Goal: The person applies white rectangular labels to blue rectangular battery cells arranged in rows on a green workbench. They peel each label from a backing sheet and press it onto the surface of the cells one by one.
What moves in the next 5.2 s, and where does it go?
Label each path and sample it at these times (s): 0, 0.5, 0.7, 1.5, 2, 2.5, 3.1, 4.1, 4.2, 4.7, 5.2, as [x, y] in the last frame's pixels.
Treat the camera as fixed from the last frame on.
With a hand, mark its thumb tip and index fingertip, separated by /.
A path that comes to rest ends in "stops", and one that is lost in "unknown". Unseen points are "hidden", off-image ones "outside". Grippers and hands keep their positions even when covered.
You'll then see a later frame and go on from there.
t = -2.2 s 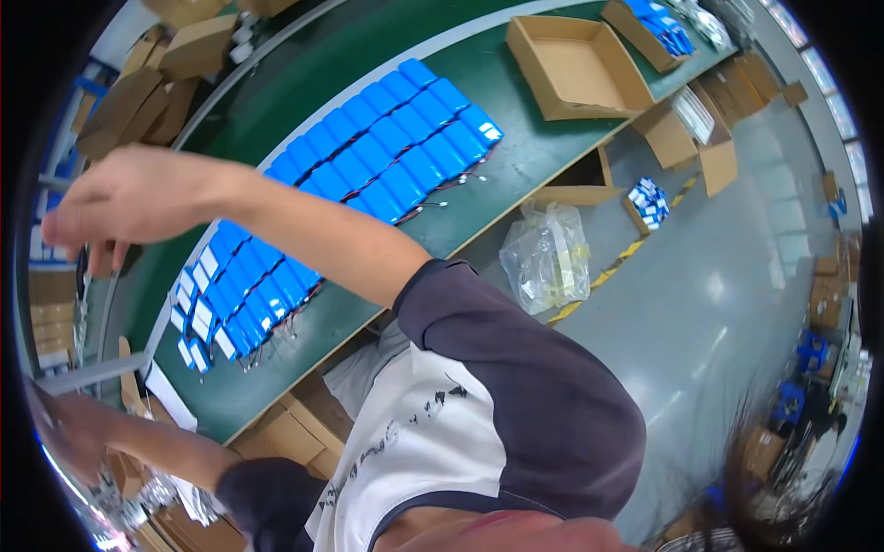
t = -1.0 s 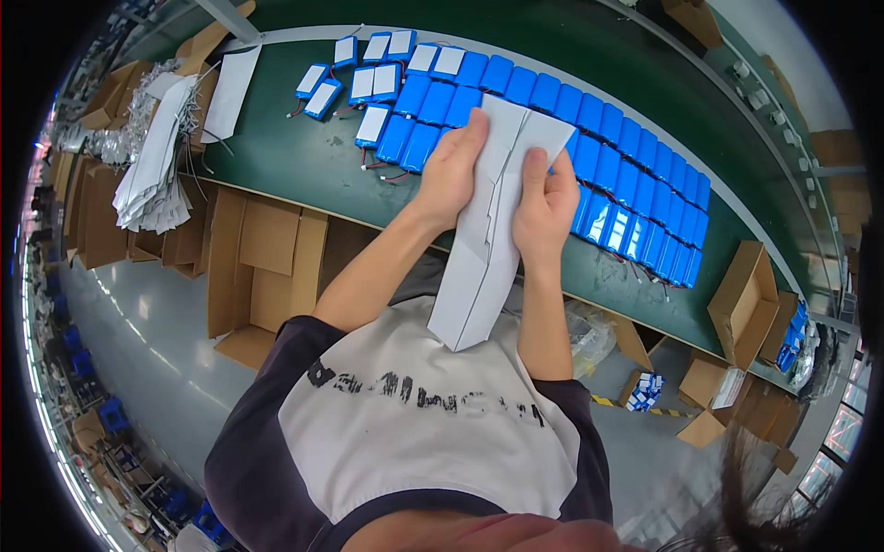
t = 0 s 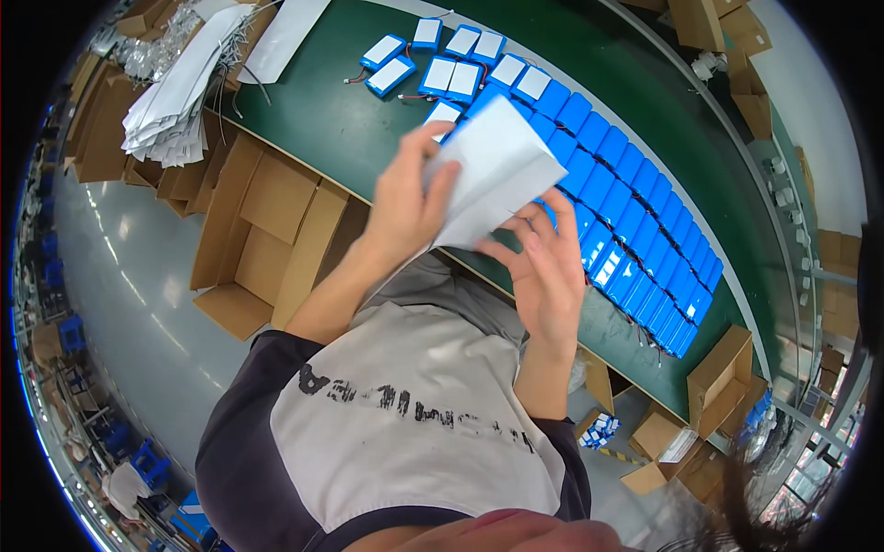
white label backing sheet: [483, 177] [378, 193] [393, 198] [415, 182] [420, 192] [428, 189] [421, 201] [351, 191] [358, 191] [355, 191] [382, 236]
white rectangular label strip: hidden [525, 122] [525, 118] [539, 107] [528, 130] [536, 100] [504, 120] [276, 26] [274, 21] [291, 1] [498, 139]
left hand: [450, 163]/[443, 125] [367, 129]/[385, 128] [422, 139]/[427, 132] [478, 132]/[482, 113] [484, 153]/[498, 131] [476, 130]/[476, 119] [475, 148]/[488, 127] [358, 129]/[359, 122] [367, 129]/[367, 120] [360, 131]/[361, 122] [412, 183]/[424, 171]
right hand: [528, 237]/[534, 175] [529, 100]/[534, 98] [517, 93]/[523, 93] [536, 85]/[535, 77] [517, 106]/[516, 96] [546, 76]/[540, 58] [489, 91]/[494, 87] [244, 28]/[264, 19] [247, 26]/[264, 19] outside [491, 116]/[514, 95]

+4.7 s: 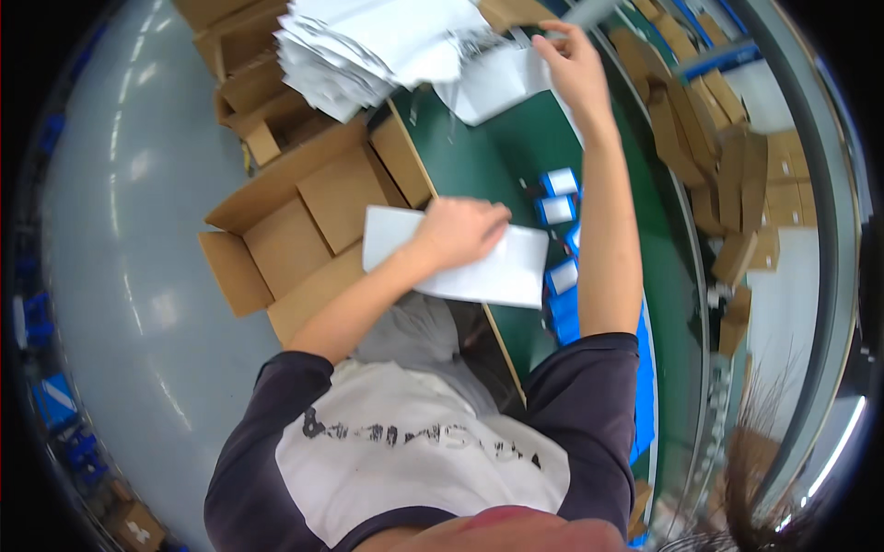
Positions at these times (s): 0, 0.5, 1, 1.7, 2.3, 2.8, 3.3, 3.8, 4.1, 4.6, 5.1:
white label backing sheet: [459, 270] [475, 332] [468, 336] [480, 338] [485, 333] [475, 355] [482, 318] [551, 324] [551, 327] [550, 309] [556, 309]
white rectangular label strip: [539, 69] [588, 310] [566, 312] [577, 322] [588, 332] [568, 317] [572, 328] stops
left hand: [500, 228]/[502, 218] [528, 311]/[538, 306] [526, 316]/[551, 301] [532, 308]/[549, 303] [536, 315]/[560, 307] [526, 333]/[557, 322] [547, 257]/[585, 282] [512, 328]/[514, 327] [544, 301]/[553, 326] [527, 305]/[532, 321] [536, 320]/[548, 311]
right hand: [535, 40]/[542, 29] [593, 291]/[617, 289] [565, 290]/[589, 282] [575, 297]/[581, 284] [594, 317]/[606, 292] [568, 310]/[577, 300] [506, 358]/[513, 330] [564, 353]/[554, 345] [572, 336]/[562, 331] [557, 344]/[551, 335] [522, 370]/[557, 333]

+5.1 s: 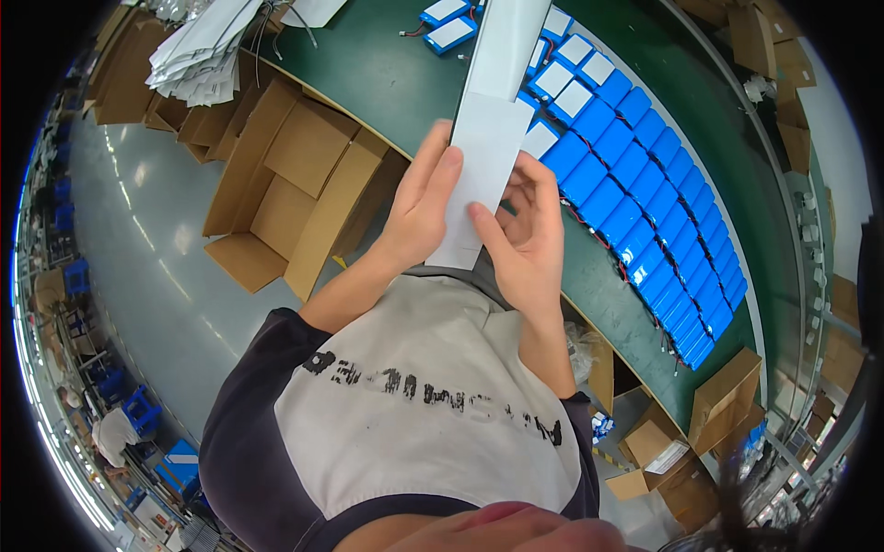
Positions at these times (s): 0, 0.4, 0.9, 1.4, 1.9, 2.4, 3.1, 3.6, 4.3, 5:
white label backing sheet: [490, 124] [485, 131] [472, 112] [373, 55] [365, 48] stops
white rectangular label strip: hidden hidden hidden [590, 203] [639, 106] [650, 117] [640, 131] [598, 126] [616, 152] [661, 95]
left hand: [446, 141]/[475, 130] [484, 156]/[464, 106] [454, 129]/[422, 85] [356, 37]/[337, 17] [572, 70]/[585, 60] [593, 106]/[611, 88] [601, 84]/[617, 77] [564, 124]/[585, 124] [569, 151]/[594, 143] [597, 151]/[613, 125]
right hand: [469, 211]/[502, 150] [480, 247]/[497, 158] [505, 250]/[509, 155] [613, 216]/[615, 167] [644, 93]/[641, 87] [653, 96]/[647, 86] [645, 110]/[638, 87] [606, 113]/[604, 101] [616, 138]/[609, 103] [674, 111]/[672, 82]

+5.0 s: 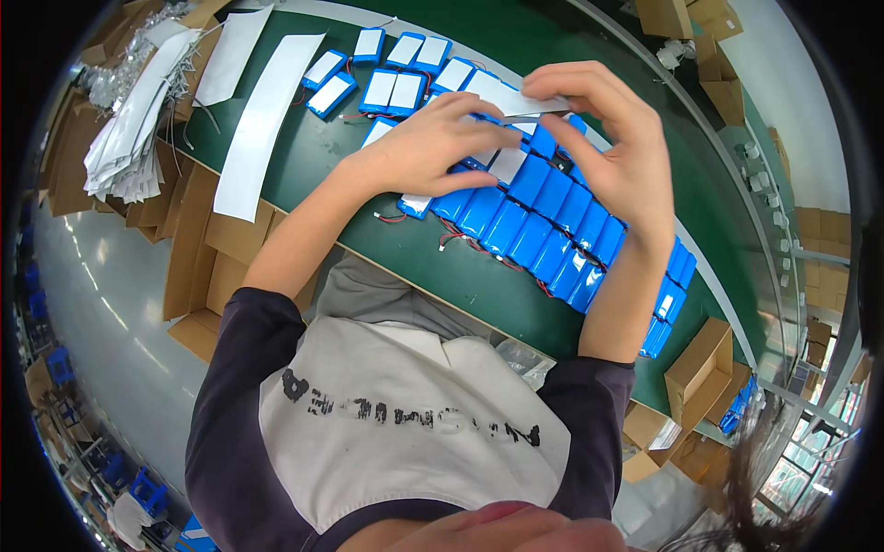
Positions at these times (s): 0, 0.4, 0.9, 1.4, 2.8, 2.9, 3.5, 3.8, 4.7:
white label backing sheet: [262, 124] [262, 124] [262, 124] [262, 124] [262, 124] [262, 124] [352, 311] [373, 238] [438, 231]
white rectangular label strip: [532, 105] [499, 183] [425, 199] [463, 188] [478, 212] stops
left hand: [490, 176]/[503, 145] [484, 188]/[469, 206] [415, 237]/[413, 193] [433, 229]/[448, 186] [416, 223]/[437, 202] [326, 185]/[318, 145] [297, 291]/[312, 271] [238, 192]/[252, 153] [406, 182]/[441, 199]
right hand: [551, 118]/[537, 88] [521, 113]/[509, 95] [478, 162]/[473, 148] [463, 197]/[447, 186] [497, 190]/[504, 180] [498, 188]/[501, 180] [397, 291]/[378, 248] [394, 267]/[411, 251] [477, 169]/[456, 170]

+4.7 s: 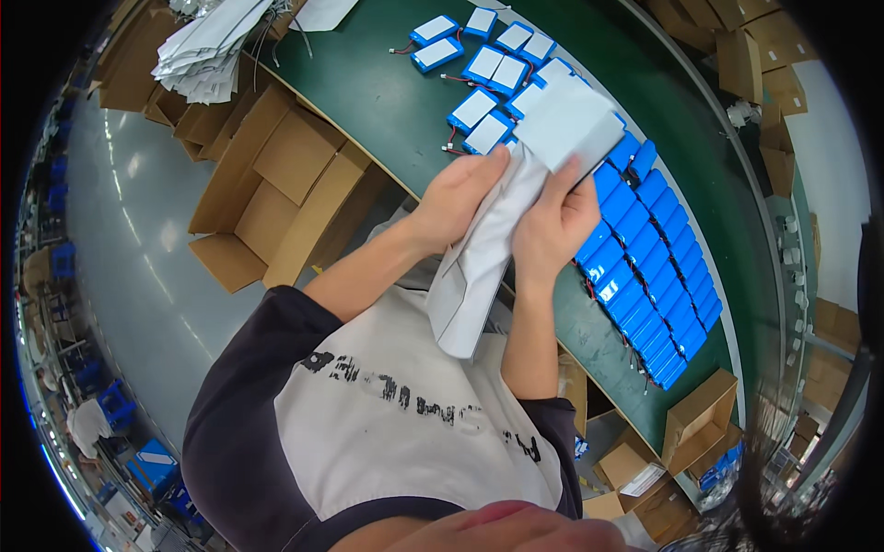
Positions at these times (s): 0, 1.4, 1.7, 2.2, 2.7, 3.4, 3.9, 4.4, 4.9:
white label backing sheet: [508, 207] [502, 211] [502, 211] [437, 102] [380, 93] stops
white rectangular label strip: hidden hidden hidden [640, 232] [683, 155] [641, 158] [643, 156] [635, 166] [665, 172]
left hand: [496, 149]/[523, 176] [548, 159]/[573, 102] [538, 168]/[563, 102] [485, 59]/[485, 12] [623, 144]/[635, 126] [604, 139]/[605, 131] [601, 175]/[623, 173] [589, 178]/[613, 177] [606, 177]/[642, 156]
right hand: [567, 156]/[544, 153] [546, 159]/[547, 146] [551, 200]/[579, 148] [667, 219]/[663, 207] [696, 147]/[692, 144] [650, 145]/[647, 143] [652, 145]/[648, 145] [634, 148]/[638, 145] [673, 155]/[673, 138]

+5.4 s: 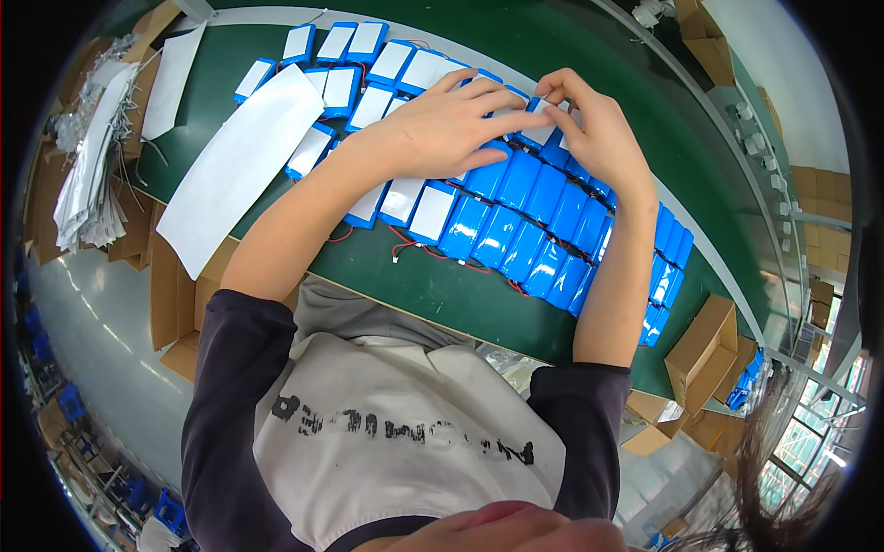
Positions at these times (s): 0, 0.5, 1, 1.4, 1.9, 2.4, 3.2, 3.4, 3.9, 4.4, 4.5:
white label backing sheet: [240, 166] [240, 166] [240, 166] [240, 166] [240, 166] [240, 166] [297, 91] [369, 145] [405, 166] [388, 164] [389, 159]
white rectangular label strip: [548, 127] [586, 127] [573, 144] [620, 140] [585, 157] [582, 150] [573, 186] stops
left hand: [498, 153]/[531, 126] [505, 148]/[530, 132] [508, 149]/[543, 142] [535, 157]/[568, 135] [533, 163]/[576, 156] [528, 161]/[573, 156] [215, 207]/[240, 205] [289, 220]/[322, 213] [360, 229]/[380, 215] [334, 203]/[308, 160] [324, 202]/[300, 161]
right hand: [551, 110]/[543, 91] [597, 109]/[584, 76] [569, 125]/[556, 97] [624, 125]/[614, 96] [581, 137]/[568, 114] [582, 134]/[590, 111] [336, 221]/[333, 154] [380, 184]/[368, 172] [376, 251]/[411, 169] [422, 259]/[433, 204] [433, 256]/[445, 210]

